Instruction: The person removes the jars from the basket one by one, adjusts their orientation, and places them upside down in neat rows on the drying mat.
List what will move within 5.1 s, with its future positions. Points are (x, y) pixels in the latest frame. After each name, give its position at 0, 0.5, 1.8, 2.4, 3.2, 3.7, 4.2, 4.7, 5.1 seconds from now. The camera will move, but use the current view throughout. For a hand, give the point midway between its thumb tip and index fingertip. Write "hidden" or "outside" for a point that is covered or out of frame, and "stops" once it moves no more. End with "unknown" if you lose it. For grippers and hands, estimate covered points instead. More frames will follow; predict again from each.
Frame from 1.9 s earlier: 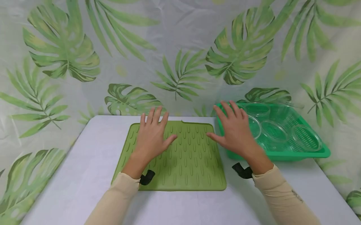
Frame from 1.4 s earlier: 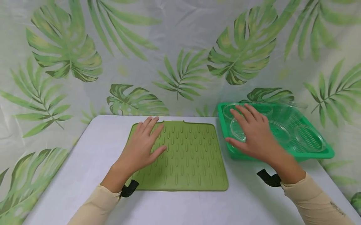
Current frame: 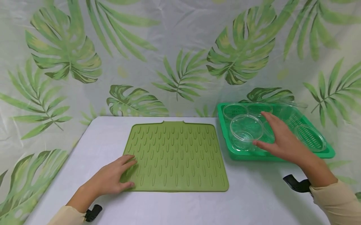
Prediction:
clear plastic jar: (245, 133) (246, 133) (256, 122) (259, 118) (244, 106) (226, 106) (205, 118) (189, 131) (185, 139)
right hand: (258, 127) (254, 128) (262, 116) (264, 111) (249, 99) (227, 99) (208, 113) (192, 127) (186, 135)

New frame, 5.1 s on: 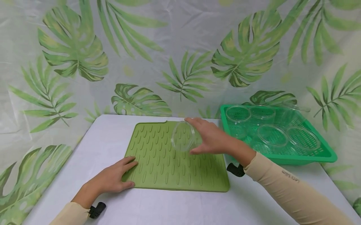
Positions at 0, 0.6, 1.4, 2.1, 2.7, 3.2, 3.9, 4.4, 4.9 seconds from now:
clear plastic jar: (190, 137) (187, 141) (184, 142) (184, 140) (184, 143) (184, 145) (183, 147) stops
right hand: (189, 135) (185, 140) (180, 141) (182, 139) (181, 144) (182, 147) (185, 149) (186, 149) (191, 147)

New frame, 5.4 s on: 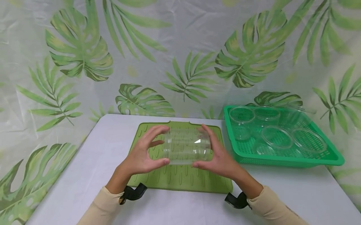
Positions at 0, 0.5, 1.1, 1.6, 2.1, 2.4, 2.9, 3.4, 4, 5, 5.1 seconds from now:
clear plastic jar: (187, 146) (188, 142) (188, 139) (187, 140) (193, 141) (194, 142) (196, 143) (194, 145) (188, 140) (173, 131) (171, 131)
left hand: (172, 144) (175, 139) (175, 137) (173, 141) (154, 160) (146, 167) (143, 173) stops
right hand: (198, 144) (203, 137) (204, 136) (205, 136) (209, 137) (210, 137) (209, 138) (203, 142) (193, 135) (177, 122) (175, 121)

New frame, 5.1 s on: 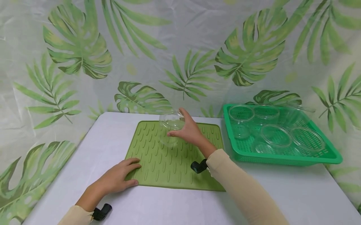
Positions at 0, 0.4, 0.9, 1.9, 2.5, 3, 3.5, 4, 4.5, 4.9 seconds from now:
clear plastic jar: (171, 129) (166, 128) (158, 126) (148, 126) stops
right hand: (175, 120) (171, 119) (163, 118) (153, 117) (155, 117) (154, 118) (154, 118) (160, 107) (180, 115) (208, 116)

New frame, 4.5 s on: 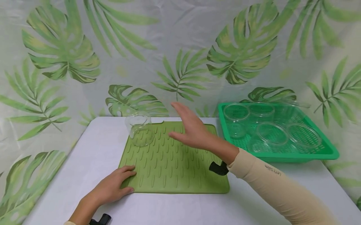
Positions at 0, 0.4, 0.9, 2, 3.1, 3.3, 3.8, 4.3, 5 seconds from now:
clear plastic jar: (236, 121) (236, 121) (236, 121) (236, 121) (236, 121) (236, 120) (236, 120) (237, 114) (239, 104)
right hand: (172, 118) (201, 118) (241, 107) (239, 111) (237, 113) unknown

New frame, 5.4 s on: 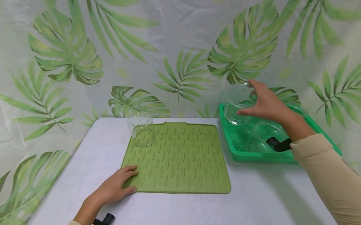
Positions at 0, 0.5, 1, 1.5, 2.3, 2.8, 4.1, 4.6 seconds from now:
clear plastic jar: (239, 104) (236, 106) (233, 113) (221, 118) (214, 121) (212, 122) (204, 124) (205, 127)
right hand: (242, 95) (239, 97) (233, 106) (223, 115) (218, 120) (216, 121) (209, 124) (209, 127)

